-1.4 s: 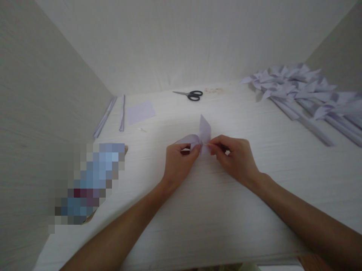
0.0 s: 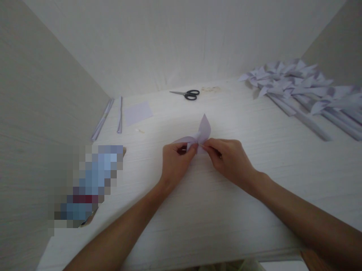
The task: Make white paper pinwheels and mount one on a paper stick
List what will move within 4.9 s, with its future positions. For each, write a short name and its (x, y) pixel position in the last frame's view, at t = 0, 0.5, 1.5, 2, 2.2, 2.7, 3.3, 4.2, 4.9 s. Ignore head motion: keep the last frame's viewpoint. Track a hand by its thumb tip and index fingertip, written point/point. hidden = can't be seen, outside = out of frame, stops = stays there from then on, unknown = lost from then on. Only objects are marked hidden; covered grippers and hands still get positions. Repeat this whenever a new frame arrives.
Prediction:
right hand: (207, 148)/(207, 155) (210, 152)/(204, 155) (200, 147)/(205, 154) (204, 147)/(199, 147) (202, 145)/(203, 148) (201, 146)/(204, 152) (200, 146)/(207, 154) (201, 144)/(203, 147) (202, 144)/(206, 149)

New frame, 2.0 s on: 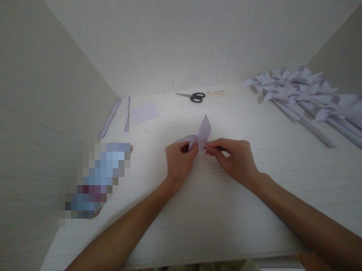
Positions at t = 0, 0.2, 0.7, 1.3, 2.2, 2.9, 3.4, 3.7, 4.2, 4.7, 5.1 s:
short wooden toothpick: (204, 145) (207, 145) (203, 147) (202, 147) (204, 143) (206, 144) (204, 143) (210, 139) (207, 142) stops
right hand: (209, 148)/(204, 148) (207, 146)/(208, 149) (206, 147)/(209, 153) (205, 147)/(211, 155) (207, 145)/(208, 148) (208, 145)/(211, 150) (209, 145)/(207, 149) (214, 142)/(210, 144) (213, 143)/(208, 145) stops

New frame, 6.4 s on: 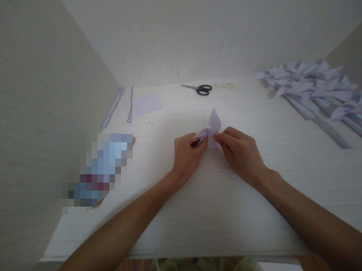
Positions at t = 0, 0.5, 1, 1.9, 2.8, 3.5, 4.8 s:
left hand: (207, 138)/(202, 150) (208, 138)/(202, 150) (208, 140)/(203, 152) (209, 143)/(206, 154) (207, 139)/(207, 147) (209, 140)/(208, 149) (211, 141)/(218, 136)

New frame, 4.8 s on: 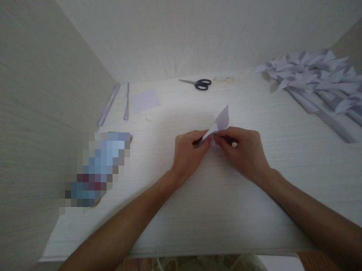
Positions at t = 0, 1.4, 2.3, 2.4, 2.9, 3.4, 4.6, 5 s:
white paper pinwheel head: (215, 129) (218, 132) (215, 128) (215, 128) (216, 127) (217, 131) (228, 129) (229, 129)
left hand: (210, 138)/(217, 133) (212, 141)/(218, 131) (211, 135)/(215, 131) (211, 134)/(215, 131) (211, 134)/(215, 130) (211, 136)/(219, 129) (214, 146)/(226, 133) (214, 147)/(226, 133)

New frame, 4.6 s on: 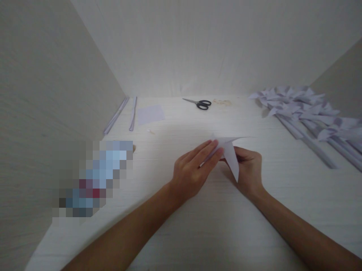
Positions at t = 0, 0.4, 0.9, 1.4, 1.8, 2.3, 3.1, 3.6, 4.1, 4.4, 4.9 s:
white paper pinwheel head: (226, 148) (226, 148) (227, 148) (225, 146) (225, 147) (219, 143) (211, 144) stops
left hand: (213, 162)/(224, 152) (213, 163)/(224, 152) (212, 164)/(224, 153) (212, 162)/(222, 149) (213, 160)/(222, 148) (210, 154)/(215, 144) (206, 148)/(208, 141) (206, 148)/(210, 141) (208, 151)/(212, 142) (209, 152)/(211, 142) (201, 154)/(210, 141)
right hand: (217, 155)/(215, 152) (220, 154)/(215, 152) (224, 155)/(216, 154) (220, 158)/(216, 158) (224, 155)/(222, 162) (219, 153)/(216, 155) stops

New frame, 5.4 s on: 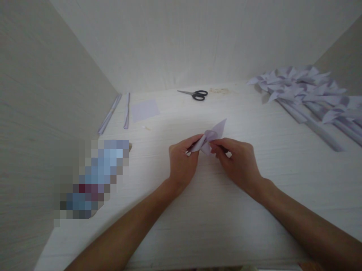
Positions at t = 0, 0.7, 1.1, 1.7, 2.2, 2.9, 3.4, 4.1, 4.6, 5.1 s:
right hand: (215, 146)/(208, 147) (214, 146)/(209, 147) (213, 145)/(208, 147) (212, 146)/(210, 146) (212, 146)/(213, 148) (213, 148)/(207, 146) (212, 146)/(214, 150) (213, 151)/(210, 154) (214, 150)/(213, 156) (214, 150)/(213, 153)

